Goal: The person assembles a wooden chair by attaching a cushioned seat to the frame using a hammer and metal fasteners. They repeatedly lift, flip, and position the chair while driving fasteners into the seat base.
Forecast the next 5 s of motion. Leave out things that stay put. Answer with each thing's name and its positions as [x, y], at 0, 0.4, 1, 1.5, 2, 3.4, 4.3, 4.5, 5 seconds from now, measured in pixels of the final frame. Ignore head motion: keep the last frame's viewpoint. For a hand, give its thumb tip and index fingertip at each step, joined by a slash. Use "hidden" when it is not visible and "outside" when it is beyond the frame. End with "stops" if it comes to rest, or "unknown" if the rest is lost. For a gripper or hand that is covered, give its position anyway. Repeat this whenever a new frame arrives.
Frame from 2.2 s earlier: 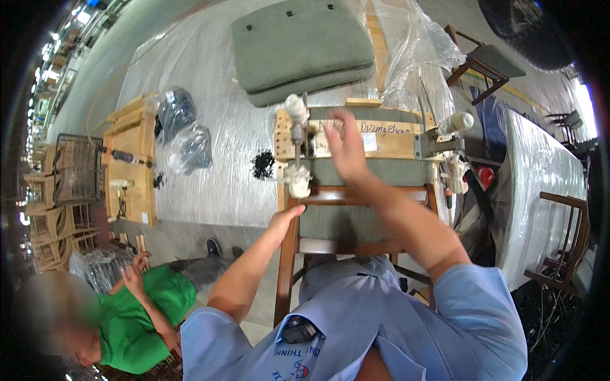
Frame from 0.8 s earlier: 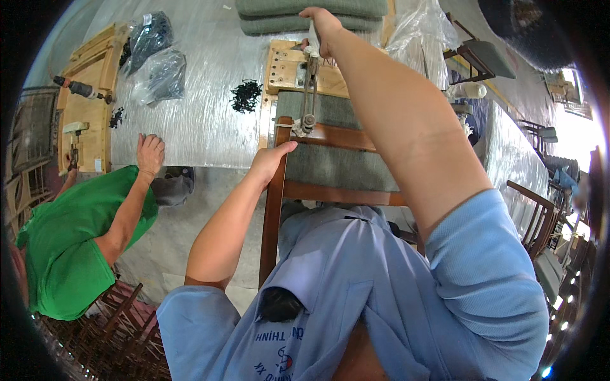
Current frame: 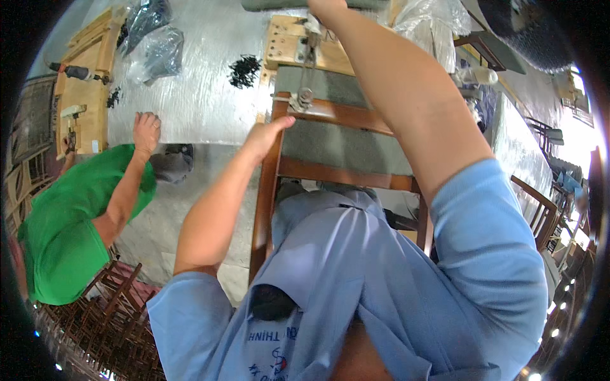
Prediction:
toggle clamp with white-wrapped handle: [471, 92] [471, 92] [471, 92] [471, 92] [453, 87] [441, 92] stops
left hand: [292, 122]/[283, 129] [288, 111]/[279, 117] [389, 120]/[387, 114] [393, 112]/[392, 107] [473, 59]/[454, 28] [286, 110]/[255, 108] [297, 111]/[288, 108] stops
right hand: outside [410, 152]/[418, 158] [409, 151]/[409, 155] [403, 158]/[406, 161] [403, 151]/[405, 157] [407, 143]/[410, 141] [411, 135]/[410, 133] stops

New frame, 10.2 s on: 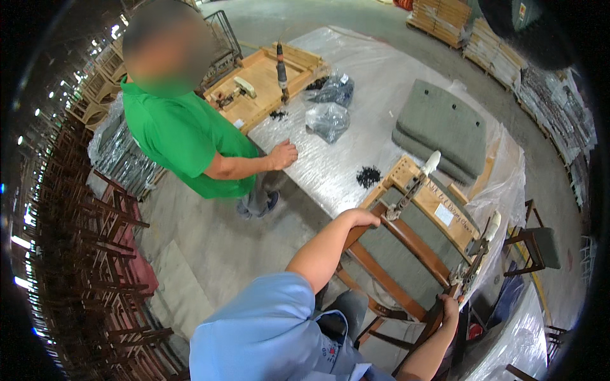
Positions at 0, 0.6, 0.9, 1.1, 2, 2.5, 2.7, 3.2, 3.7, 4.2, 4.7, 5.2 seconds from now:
left hand: [380, 226]/[372, 223] [381, 226]/[373, 223] [382, 227]/[372, 224] [381, 226]/[373, 225] [378, 225]/[370, 226] [375, 224]/[365, 225] [376, 222]/[365, 223] [370, 226]/[359, 224] [378, 225]/[367, 224] [376, 222]/[357, 225] [351, 188]/[343, 188] [347, 183]/[348, 180]

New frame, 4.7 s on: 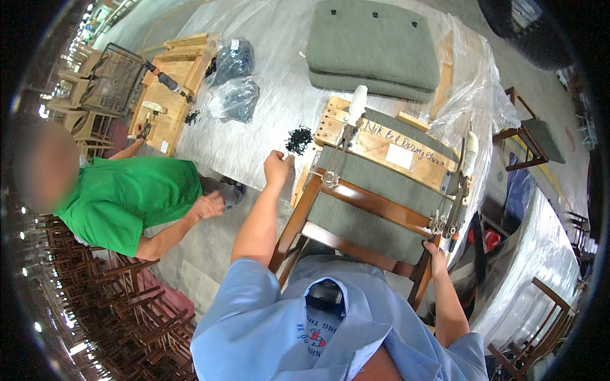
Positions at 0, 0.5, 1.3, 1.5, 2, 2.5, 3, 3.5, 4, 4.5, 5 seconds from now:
left hand: [291, 157]/[284, 160] [284, 153]/[283, 150] [288, 147]/[288, 150] [281, 147]/[285, 150] [276, 146]/[285, 147] [275, 147]/[283, 147] [284, 150]/[290, 151] [287, 154]/[287, 159] [292, 158]/[294, 158] [292, 156]/[295, 160] [298, 160]/[299, 162]

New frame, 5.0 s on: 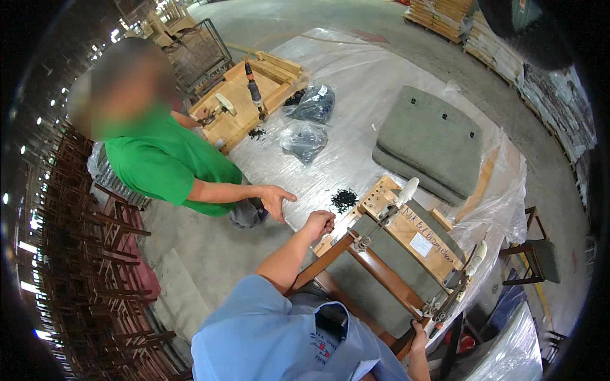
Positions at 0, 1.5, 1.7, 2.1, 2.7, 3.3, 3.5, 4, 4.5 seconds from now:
left hand: [333, 215]/[333, 217] [335, 217]/[333, 220] [334, 215]/[332, 218] [334, 217]/[332, 219] [325, 216]/[327, 219] [319, 217]/[319, 216] [320, 220]/[321, 219] [317, 219]/[319, 218] [314, 221]/[315, 220]
right hand: [415, 322]/[412, 322] [416, 322]/[411, 321] [416, 320]/[412, 318] [418, 323]/[414, 323] [448, 308]/[458, 306] stops

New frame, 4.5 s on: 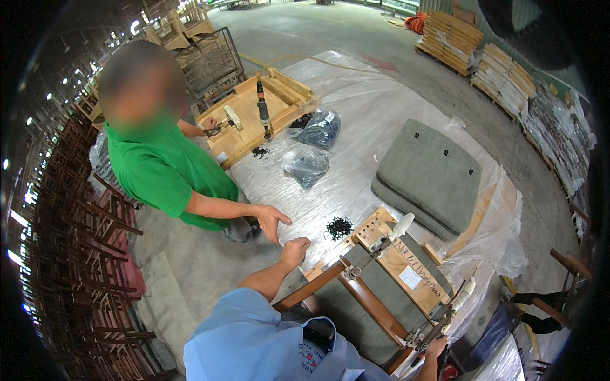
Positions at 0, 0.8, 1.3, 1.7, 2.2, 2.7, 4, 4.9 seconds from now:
black and orange pneumatic screwdriver: [420, 355] [420, 355] [424, 354] [427, 353] [435, 349] stops
left hand: [307, 245]/[308, 244] [307, 246]/[308, 247] [308, 246]/[309, 246] [310, 238]/[312, 237] [321, 234]/[324, 237] [320, 251]/[323, 252] [325, 254]/[328, 258] [327, 257]/[328, 261]

